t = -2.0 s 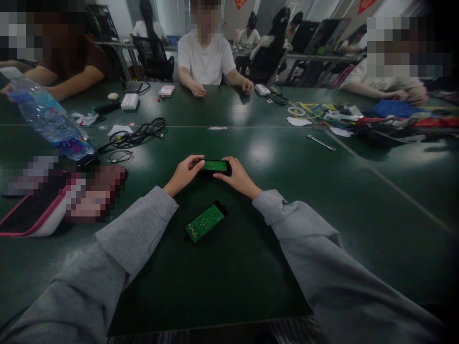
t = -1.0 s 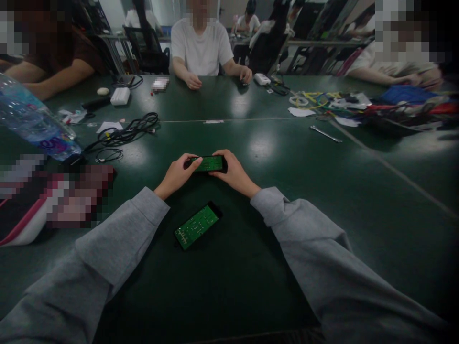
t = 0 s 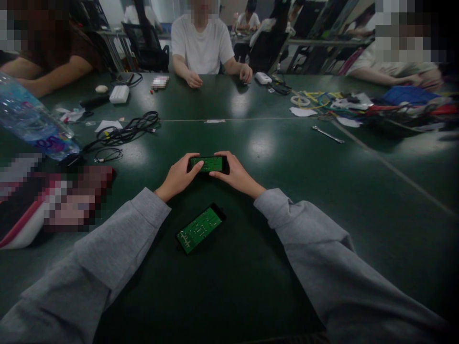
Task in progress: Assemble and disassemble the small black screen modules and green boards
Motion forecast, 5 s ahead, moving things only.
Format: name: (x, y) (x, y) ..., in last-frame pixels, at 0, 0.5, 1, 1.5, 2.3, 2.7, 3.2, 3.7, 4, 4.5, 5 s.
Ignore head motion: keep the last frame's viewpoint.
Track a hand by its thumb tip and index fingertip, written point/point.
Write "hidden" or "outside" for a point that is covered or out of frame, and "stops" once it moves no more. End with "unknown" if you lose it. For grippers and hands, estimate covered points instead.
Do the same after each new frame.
black module casing: (209, 170) (210, 170) (210, 170) (209, 170) (211, 159) (212, 159) (212, 157) (231, 147) (227, 147) (229, 152) (221, 153)
left hand: (201, 162)/(199, 156) (199, 161)/(198, 155) (201, 162)/(199, 156) (204, 166)/(199, 156) (205, 168)/(200, 155) (206, 169)/(201, 156) (205, 169)/(196, 149) (202, 168)/(194, 146) (202, 167)/(195, 147) stops
right hand: (211, 174)/(214, 156) (210, 174)/(215, 156) (210, 174)/(215, 156) (210, 174)/(214, 156) (217, 164)/(214, 156) (218, 166)/(216, 155) (219, 166)/(219, 153) (234, 160)/(229, 138) (219, 166)/(218, 151) (223, 163)/(225, 145) (219, 167)/(217, 148)

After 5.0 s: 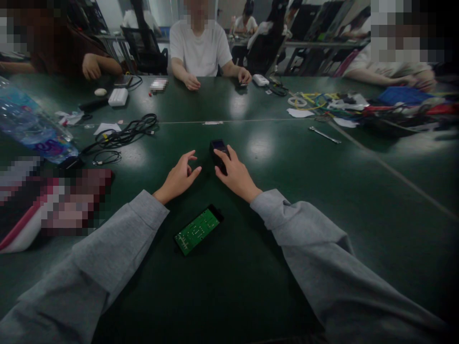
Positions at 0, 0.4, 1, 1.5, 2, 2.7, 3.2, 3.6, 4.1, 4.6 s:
black module casing: (219, 155) (244, 135) (237, 143) (242, 146) (242, 146) (242, 146) (242, 146) (242, 146) (233, 150) (228, 151)
right hand: (217, 168)/(215, 150) (240, 151)/(242, 132) (226, 156)/(226, 142) (216, 164)/(221, 158) (213, 167)/(218, 158) (214, 168)/(212, 157) (215, 167)/(212, 156) (220, 161)/(217, 148) (233, 155)/(235, 143) (234, 152)/(232, 143)

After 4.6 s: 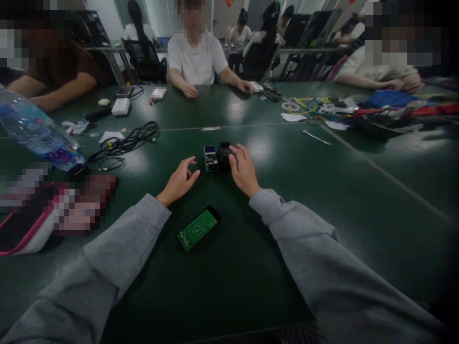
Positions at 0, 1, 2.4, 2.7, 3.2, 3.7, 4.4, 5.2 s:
green circuit board with small screen: (196, 229) (229, 189) (227, 192) hidden hidden hidden (219, 192) (217, 189)
black module casing: (214, 213) (235, 195) (226, 184) (229, 185) (222, 188) (219, 193) (245, 185) (231, 187)
left hand: (198, 172)/(195, 157) (198, 172)/(195, 157) (199, 174)/(198, 159) (199, 174)/(199, 159) (200, 174)/(199, 159) (200, 175)/(200, 159) (205, 178)/(204, 162) (207, 186)/(207, 170)
right hand: (231, 156)/(229, 148) (234, 201)/(236, 183) (237, 199)/(230, 184) (238, 202)/(225, 192) (220, 215)/(210, 197) (215, 211)/(217, 182) (242, 194)/(243, 174) (233, 203)/(232, 183)

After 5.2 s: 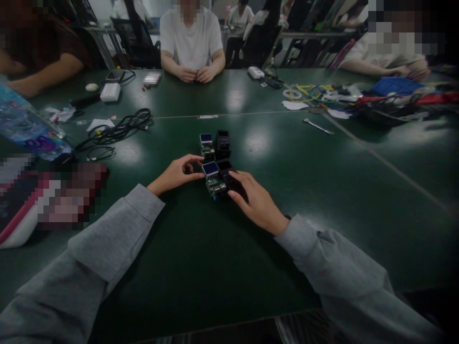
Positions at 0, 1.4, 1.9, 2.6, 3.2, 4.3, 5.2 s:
left hand: (203, 177)/(203, 159) (197, 165)/(203, 155) (197, 165)/(201, 154) (196, 167)/(201, 152) (198, 166)/(201, 153) (209, 211)/(204, 152) (208, 200)/(205, 152)
right hand: (230, 193)/(229, 173) (230, 159)/(225, 147) (228, 163)/(221, 148) (227, 163)/(220, 147) (227, 164)/(220, 147) (226, 207)/(226, 170) (223, 199)/(223, 167)

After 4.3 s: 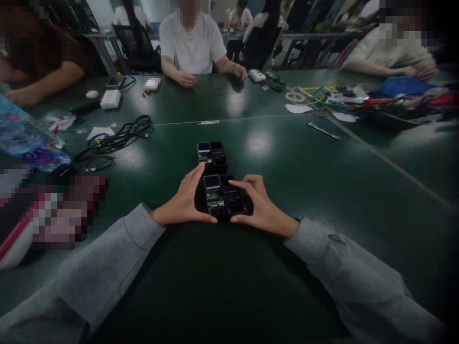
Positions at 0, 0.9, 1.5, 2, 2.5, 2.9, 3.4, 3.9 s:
green circuit board with small screen: (214, 197) (209, 190) (209, 189) (209, 189) (211, 194) (211, 193) (212, 195) (214, 209)
black module casing: (233, 197) (228, 190) (226, 190) (226, 191) (228, 192) (228, 192) (229, 191) (226, 188)
left hand: (212, 226)/(206, 164) (210, 214)/(207, 163) (211, 214)/(209, 164) (212, 213)/(208, 163) (211, 219)/(211, 169) (213, 218)/(211, 170) (205, 189)/(206, 174) (204, 187)/(206, 188)
right hand: (230, 222)/(230, 181) (227, 213)/(226, 178) (226, 213)/(225, 178) (226, 212)/(225, 178) (228, 211)/(226, 177) (227, 212)/(226, 178) (230, 209)/(226, 176) (238, 198)/(233, 175)

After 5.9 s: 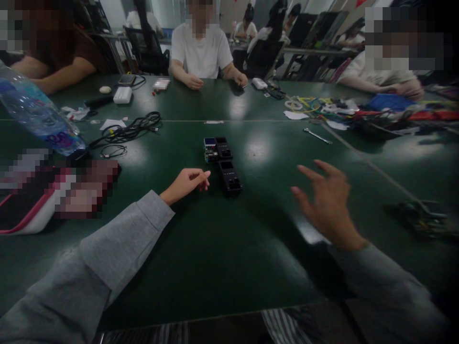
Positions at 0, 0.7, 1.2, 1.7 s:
black module casing: (229, 177) (307, 195) hidden hidden
right hand: (293, 191)/(301, 166) (291, 209)/(290, 188) unknown

